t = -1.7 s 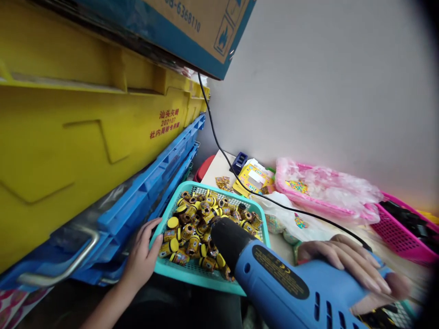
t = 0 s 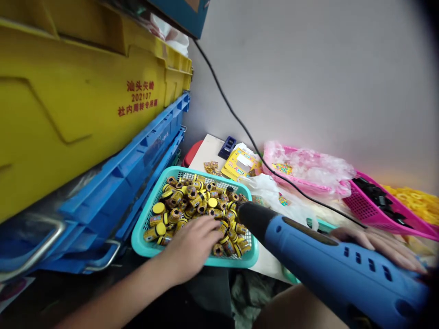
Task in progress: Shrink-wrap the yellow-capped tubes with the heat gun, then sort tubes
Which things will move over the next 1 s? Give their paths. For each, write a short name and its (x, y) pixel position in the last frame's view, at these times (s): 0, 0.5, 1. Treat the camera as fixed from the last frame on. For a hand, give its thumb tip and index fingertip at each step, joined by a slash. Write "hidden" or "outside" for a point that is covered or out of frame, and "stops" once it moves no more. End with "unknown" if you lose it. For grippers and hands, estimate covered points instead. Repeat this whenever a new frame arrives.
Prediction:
left hand: (209, 241)/(221, 237) (201, 228)/(201, 229) (189, 246)/(189, 244)

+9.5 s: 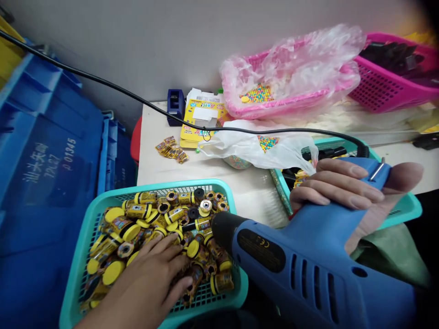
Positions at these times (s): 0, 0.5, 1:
blue heat gun: (312, 260) (334, 279) (364, 304)
small black plastic part: (193, 214) (193, 211) (221, 208)
left hand: (191, 273)/(191, 270) (189, 223)/(191, 228) (242, 200)/(237, 186)

